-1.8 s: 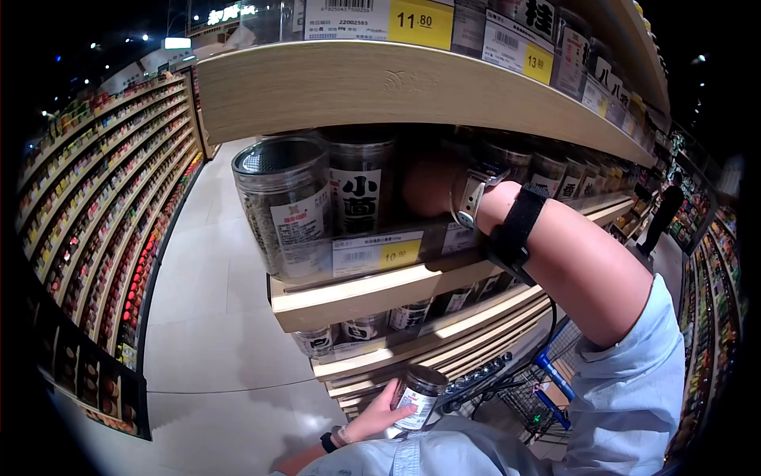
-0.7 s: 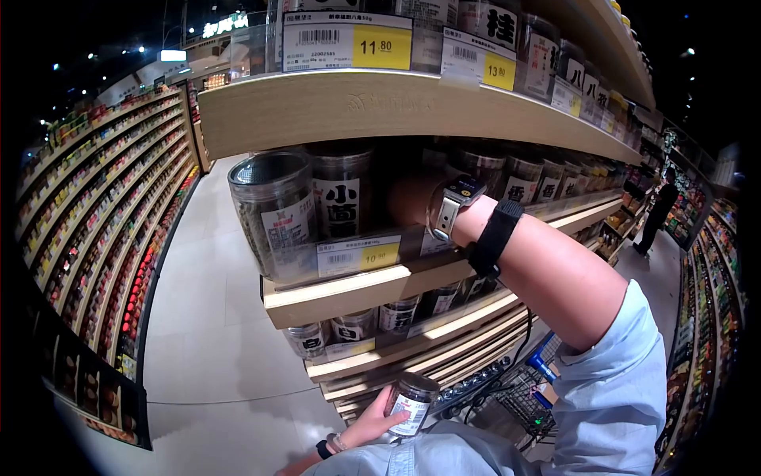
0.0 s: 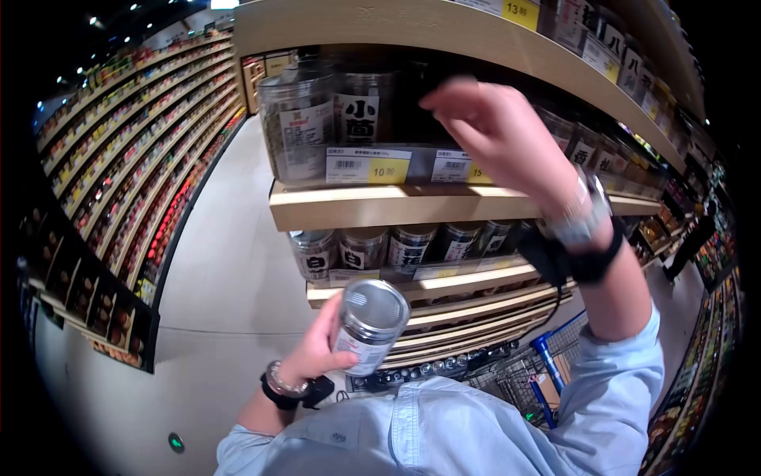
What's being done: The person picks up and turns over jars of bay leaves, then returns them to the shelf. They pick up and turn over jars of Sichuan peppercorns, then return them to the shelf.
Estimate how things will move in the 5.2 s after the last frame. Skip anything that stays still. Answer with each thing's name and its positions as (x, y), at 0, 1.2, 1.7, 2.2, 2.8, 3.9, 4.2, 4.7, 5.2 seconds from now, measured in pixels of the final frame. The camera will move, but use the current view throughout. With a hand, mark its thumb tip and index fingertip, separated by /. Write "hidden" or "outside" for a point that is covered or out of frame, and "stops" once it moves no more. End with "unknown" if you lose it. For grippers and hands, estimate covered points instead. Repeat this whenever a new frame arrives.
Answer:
clear jar of Sichuan peppercorns: (370, 327) (461, 114) (427, 109) (416, 101) (435, 101) hidden hidden hidden hidden
clear jar of Sichuan peppercorns: hidden hidden hidden hidden hidden (568, 410) (587, 372) (591, 330) (568, 323)
left hand: (358, 359)/(357, 287) (364, 340)/(354, 301) (361, 340)/(357, 306) (360, 338)/(358, 307) (386, 335)/(386, 305) (531, 362)/(540, 348) (556, 358)/(567, 344) (582, 352)/(584, 313) (556, 342)/(569, 347)
right hand: (444, 115)/(429, 102) (451, 137)/(454, 77) (443, 100)/(438, 64) (411, 126)/(425, 111) (410, 120)/(445, 151) (573, 403)/(583, 406) (597, 371)/(600, 361) (602, 339)/(591, 346) (569, 392)/(583, 382)

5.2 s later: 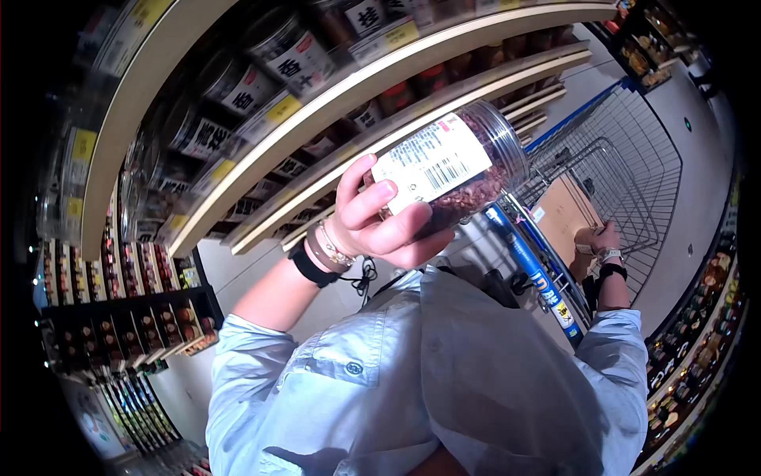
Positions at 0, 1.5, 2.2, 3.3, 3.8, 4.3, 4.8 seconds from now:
clear jar of Sichuan peppercorns: (449, 169) (300, 296) (186, 296) (188, 299) (181, 291) (184, 287) (108, 303)
clear jar of Sichuan peppercorns: (589, 239) (467, 366) (99, 338) (46, 177) (38, 186) (44, 167) (41, 179)
left hand: (437, 210)/(449, 231) (304, 326)/(318, 355) (204, 300)/(191, 343) (203, 309)/(185, 327) (201, 300)/(176, 321) (203, 297)/(180, 316) (130, 302)/(107, 346)
right hand: (587, 234)/(606, 218) (586, 349)/(504, 266) (164, 357)/(77, 224) unknown

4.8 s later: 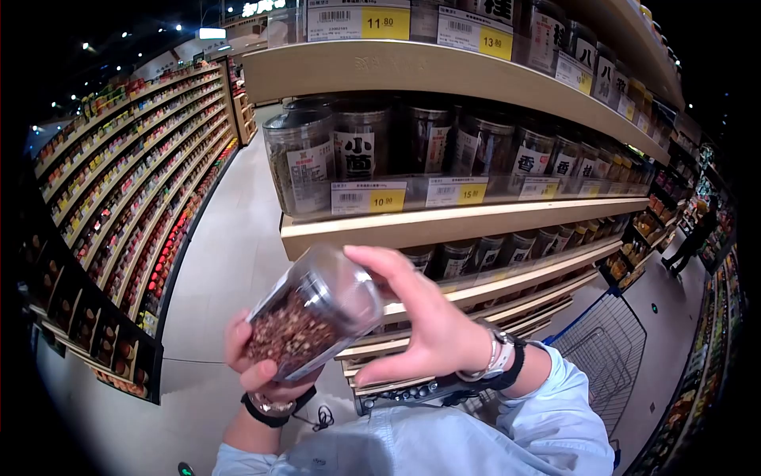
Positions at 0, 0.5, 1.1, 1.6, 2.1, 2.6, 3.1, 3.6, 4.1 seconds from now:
clear jar of Sichuan peppercorns: (312, 314) (580, 175) (581, 192) (527, 151) (454, 136) (454, 136) (447, 128) (448, 144) (459, 153)
left hand: (327, 335)/(269, 363) (456, 198)/(442, 157) (483, 173)/(436, 132) (458, 178)/(425, 154) (425, 169)/(409, 109) (462, 173)/(411, 115) (462, 150)/(404, 137) (441, 135)/(408, 119) (392, 304)/(388, 282)
right hand: (359, 378)/(350, 249) (567, 204)/(648, 168) (575, 221)/(636, 180) (502, 175)/(571, 138) (444, 168)/(461, 121) (448, 167)/(457, 120) (440, 159)/(448, 106) (535, 216)/(545, 187) (551, 356)/(566, 338)

